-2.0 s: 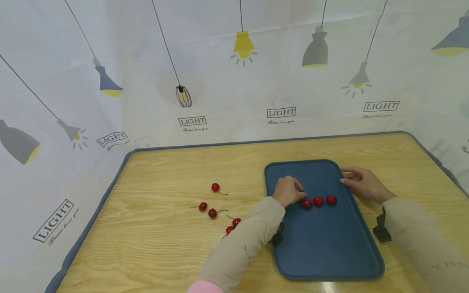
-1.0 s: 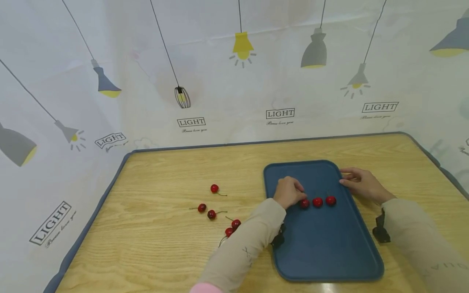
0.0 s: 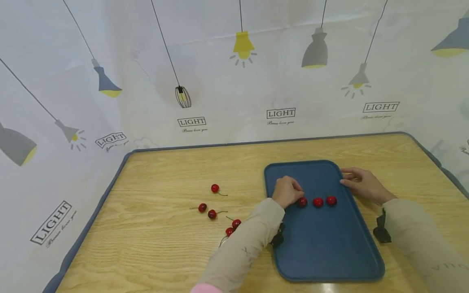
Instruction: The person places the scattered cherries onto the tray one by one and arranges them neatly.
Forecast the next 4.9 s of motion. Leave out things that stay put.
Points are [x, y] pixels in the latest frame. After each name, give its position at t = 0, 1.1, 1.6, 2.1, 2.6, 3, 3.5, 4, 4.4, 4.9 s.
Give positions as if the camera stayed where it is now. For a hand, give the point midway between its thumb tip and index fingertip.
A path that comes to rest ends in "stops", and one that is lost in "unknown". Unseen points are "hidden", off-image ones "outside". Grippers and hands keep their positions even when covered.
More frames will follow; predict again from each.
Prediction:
red cherry: [212, 214] [212, 214] [212, 214] [212, 214] [212, 214] [212, 214] [212, 214] [212, 212] [217, 220] [230, 213]
left hand: [300, 190] [289, 182] [260, 184] [234, 200] [228, 208] [226, 209] [226, 209] [224, 209] [227, 205] [239, 198]

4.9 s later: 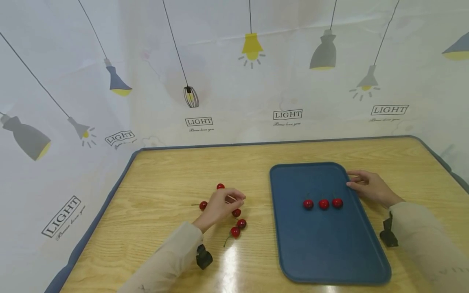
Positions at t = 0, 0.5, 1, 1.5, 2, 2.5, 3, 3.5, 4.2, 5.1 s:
red cherry: [236, 212] [261, 211] [279, 213] [292, 206] stops
left hand: [245, 198] [266, 195] [283, 198] [292, 192] [294, 192] [294, 191] [292, 193] [292, 192] [291, 191] [268, 181]

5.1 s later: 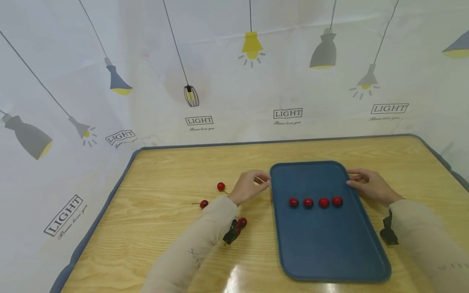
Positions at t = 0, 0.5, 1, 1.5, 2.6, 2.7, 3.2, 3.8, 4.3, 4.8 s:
red cherry: [221, 186] [221, 186] [221, 186] [222, 190] [225, 192] [225, 193] [225, 193] [222, 202] [237, 202] [263, 209]
left hand: [269, 180] [239, 181] [232, 187] [232, 190] [236, 194] [237, 194] [235, 195] [235, 192] [242, 188] [262, 191]

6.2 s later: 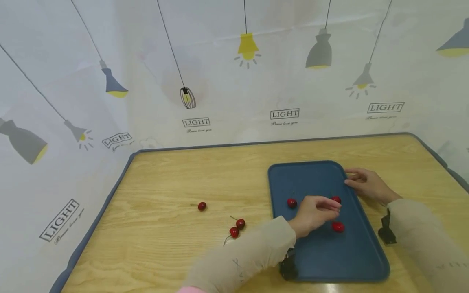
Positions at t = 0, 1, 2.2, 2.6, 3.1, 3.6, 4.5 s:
red cherry: [338, 227] [349, 232] [351, 230] [350, 231] [351, 231] [349, 232] [345, 232]
left hand: [335, 208] [341, 213] [343, 215] [343, 216] [345, 216] [343, 217] [339, 217]

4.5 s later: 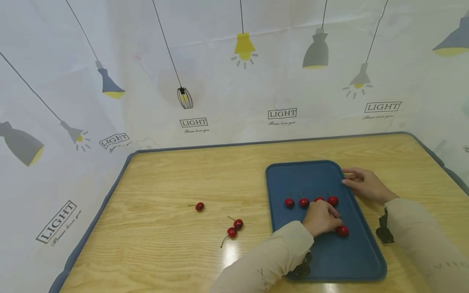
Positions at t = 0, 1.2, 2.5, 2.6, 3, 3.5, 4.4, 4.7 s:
left hand: [336, 217] [335, 214] [325, 219] [320, 219] [283, 209] [233, 195] [203, 201] [203, 203]

